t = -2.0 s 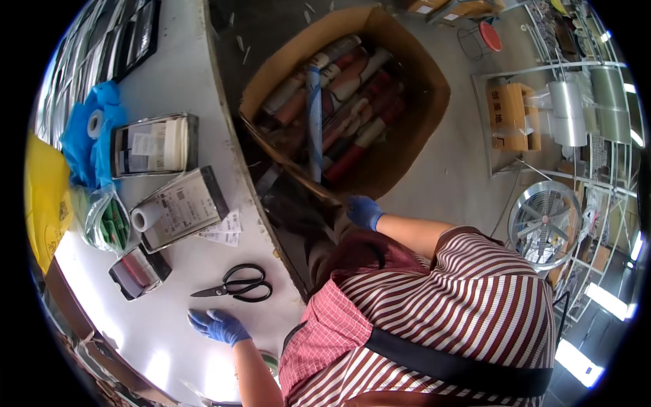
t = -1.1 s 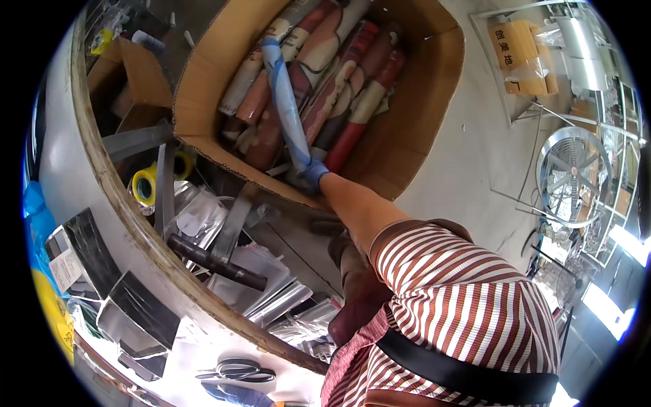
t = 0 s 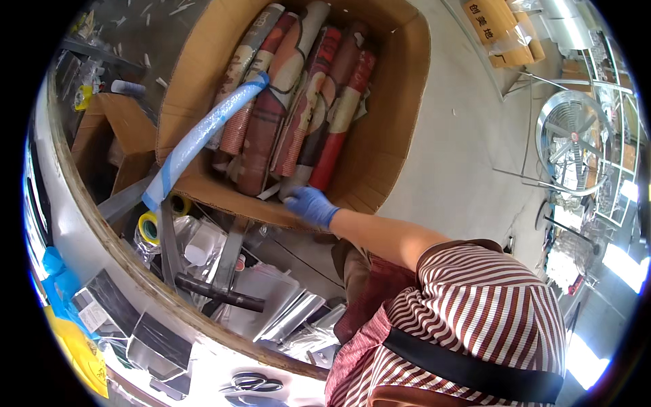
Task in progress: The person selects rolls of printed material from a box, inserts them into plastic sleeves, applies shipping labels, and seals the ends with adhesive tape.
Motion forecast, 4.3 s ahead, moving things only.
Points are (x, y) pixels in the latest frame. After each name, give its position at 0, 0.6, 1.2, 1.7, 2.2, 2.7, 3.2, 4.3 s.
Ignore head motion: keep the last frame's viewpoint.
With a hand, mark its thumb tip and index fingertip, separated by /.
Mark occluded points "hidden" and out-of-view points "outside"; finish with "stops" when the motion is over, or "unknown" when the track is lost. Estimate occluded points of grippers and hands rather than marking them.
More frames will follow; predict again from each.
pink and cream printed roll: (308, 100) (308, 100) (308, 100) (307, 105) (309, 127) (303, 116) (405, 262) outside
right hand: (286, 201)/(287, 199) (330, 177)/(331, 181) (331, 146)/(340, 144) (293, 143)/(306, 141) (329, 157)/(316, 156) (304, 134)/(301, 132) (444, 257)/(398, 226) outside

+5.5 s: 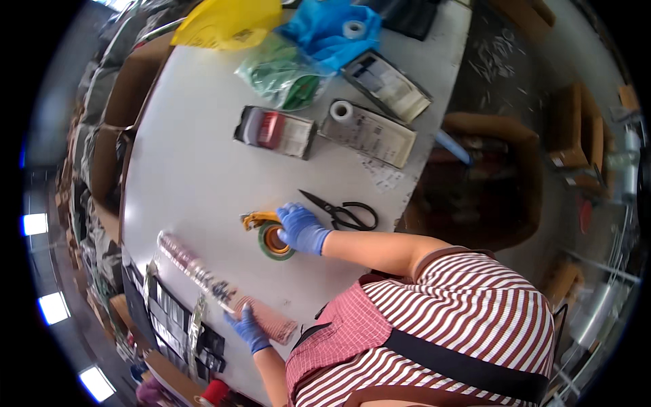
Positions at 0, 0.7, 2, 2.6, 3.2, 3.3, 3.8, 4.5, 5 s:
pink and cream printed roll: (222, 290) (234, 263) (233, 258) (255, 272) (337, 310) (341, 311) (341, 318) (279, 310) (268, 282)
gray plastic mailing sleeve: hidden hidden (181, 377) (166, 349) (204, 245) (199, 264) (193, 267) (183, 259) (189, 244)
left hand: (245, 306)/(225, 304) (270, 315)/(258, 305) (177, 406)/(173, 403) (180, 392)/(174, 393) (269, 286)/(264, 278) (261, 298)/(262, 292) (251, 295)/(247, 297) (239, 283)/(241, 279) (248, 284)/(252, 281)
right hand: (281, 229)/(280, 214) (247, 275)/(226, 244) (247, 271)/(227, 240) (271, 288)/(262, 265) (362, 324)/(342, 298) (364, 323)/(344, 299) (359, 335)/(343, 300) (275, 321)/(262, 291) (250, 268)/(255, 263)

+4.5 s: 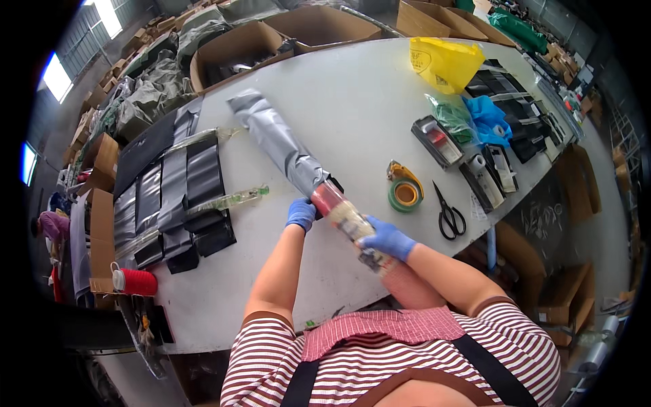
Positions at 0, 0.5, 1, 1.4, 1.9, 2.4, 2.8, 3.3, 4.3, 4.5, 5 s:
pink and cream printed roll: (364, 239) (341, 224) (357, 229) hidden hidden hidden hidden hidden hidden hidden hidden
gray plastic mailing sleeve: (282, 144) (305, 141) (328, 164) (320, 172) (319, 170) (317, 169) (318, 169) (317, 170) (326, 166) stops
small white insert card: hidden hidden hidden hidden hidden hidden (452, 152) (464, 149) (476, 134) (459, 173) (418, 223)
small green packet: hidden hidden hidden hidden hidden hidden hidden hidden (472, 139) (454, 180) (424, 221)
left hand: (313, 203)/(315, 204) (319, 211)/(319, 214) (342, 240)/(343, 245) (326, 252)/(321, 255) (316, 261)/(311, 264) (313, 261)/(309, 265) (316, 259)/(311, 265) (316, 261)/(311, 263) (300, 262)/(293, 265) (346, 219)/(333, 211) (419, 222)/(413, 223)
right hand: (358, 242)/(361, 215) (348, 199)/(352, 201) (375, 227)/(372, 230) (400, 233)/(397, 236) (453, 156)/(452, 157) (452, 162)/(451, 163) (455, 158)/(454, 158) (469, 148)/(467, 145) (480, 142)/(477, 137) (463, 183)/(459, 179) (429, 228)/(425, 219)

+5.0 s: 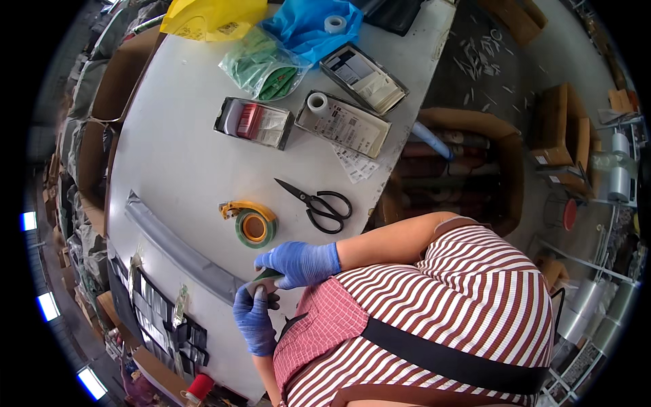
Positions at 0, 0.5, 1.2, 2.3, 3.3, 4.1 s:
gray plastic mailing sleeve: (185, 254) (185, 254) (201, 246) (184, 245) (195, 253) (195, 252)
small white insert card: (261, 286) (271, 301) (263, 289) hidden hidden hidden
small green packet: (267, 275) (265, 282) (263, 288) hidden hidden hidden
left hand: (260, 286)/(261, 283) (262, 307)/(263, 300) (267, 290)/(266, 286) (246, 293)/(242, 290) (248, 293)/(254, 289) (250, 298)/(245, 288)
right hand: (275, 282)/(267, 273) (288, 301)/(281, 293) (264, 291)/(267, 291) (243, 283)/(237, 280) (272, 307)/(269, 304) (264, 274)/(252, 279)

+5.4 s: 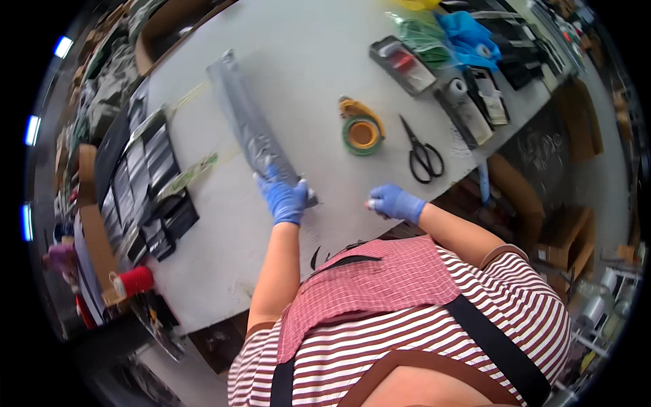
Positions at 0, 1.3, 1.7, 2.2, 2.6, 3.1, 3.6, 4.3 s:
gray plastic mailing sleeve: (254, 127) (251, 150) (253, 147) (250, 141) (246, 142) stops
left hand: (300, 181)/(266, 160) (290, 203)/(258, 185) (291, 204)/(258, 183) (290, 207)/(256, 180) (285, 206)/(250, 187) (287, 205)/(252, 187) (287, 207)/(252, 189) (278, 208)/(249, 188)
right hand: (368, 200)/(374, 206) (302, 197)/(303, 195) (365, 193)/(367, 190) (440, 207)/(441, 200) (461, 184)/(461, 179) (483, 162)/(483, 162) (463, 130)/(463, 126) (454, 130)/(456, 125)

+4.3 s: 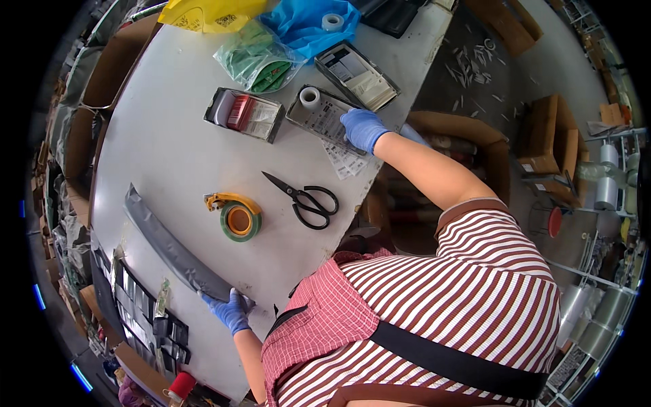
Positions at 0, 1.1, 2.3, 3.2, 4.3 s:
white printed shipping label: (334, 122) (254, 243) (203, 316) (228, 336) (196, 307)
left hand: (231, 294)/(200, 291) (268, 256)/(271, 249) (229, 307)/(232, 298) (247, 316)/(246, 304) (219, 301)/(224, 297)
right hand: (346, 135)/(348, 126) (276, 261)/(275, 247) (258, 300)/(262, 299) (244, 310)/(247, 307) (249, 299)/(249, 295)

